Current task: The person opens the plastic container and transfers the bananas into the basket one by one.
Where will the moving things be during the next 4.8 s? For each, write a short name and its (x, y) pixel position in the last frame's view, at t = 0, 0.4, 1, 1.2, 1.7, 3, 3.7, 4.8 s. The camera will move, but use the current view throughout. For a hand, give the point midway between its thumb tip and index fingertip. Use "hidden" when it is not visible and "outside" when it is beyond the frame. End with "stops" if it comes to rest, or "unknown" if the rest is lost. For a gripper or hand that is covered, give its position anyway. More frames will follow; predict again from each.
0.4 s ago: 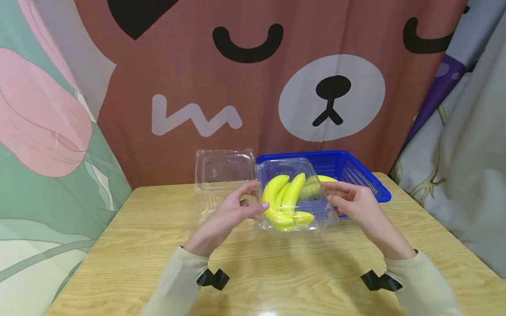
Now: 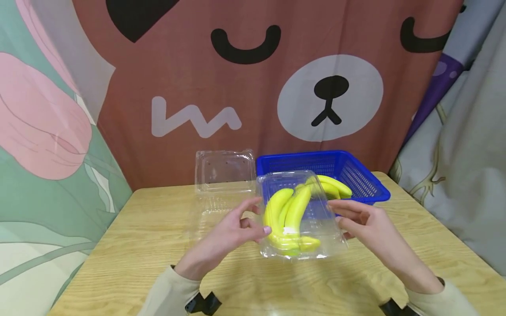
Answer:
clear plastic clamshell container: (299, 215) (309, 244) (311, 266) (311, 268) (311, 264) (309, 258) (307, 256) (311, 260)
yellow banana bunch: (288, 221) (295, 246) (298, 268) (300, 270) (301, 264) (299, 255) stops
left hand: (270, 215) (272, 242) (279, 258) (282, 262) (282, 258) (280, 260) stops
right hand: (334, 210) (348, 233) (348, 263) (348, 265) (348, 261) (306, 274) (302, 273) (351, 260)

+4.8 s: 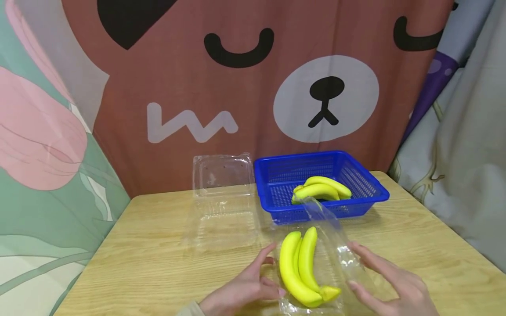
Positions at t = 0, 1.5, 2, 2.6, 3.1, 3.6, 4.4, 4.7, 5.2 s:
yellow banana bunch: (300, 266) (300, 266) (300, 266) (300, 266) (300, 266) (296, 251) (296, 248) (298, 248) (302, 246)
right hand: (352, 263) (390, 293) (379, 291) (373, 270) (302, 264) (299, 261) (280, 261) (286, 266) (301, 267)

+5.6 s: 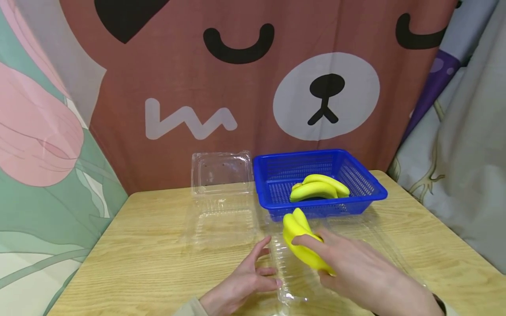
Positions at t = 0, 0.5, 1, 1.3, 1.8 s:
yellow banana bunch: (306, 241) (302, 211) (290, 190) (286, 186) (284, 183)
right hand: (306, 263) (303, 220) (292, 195) (288, 192) (290, 187)

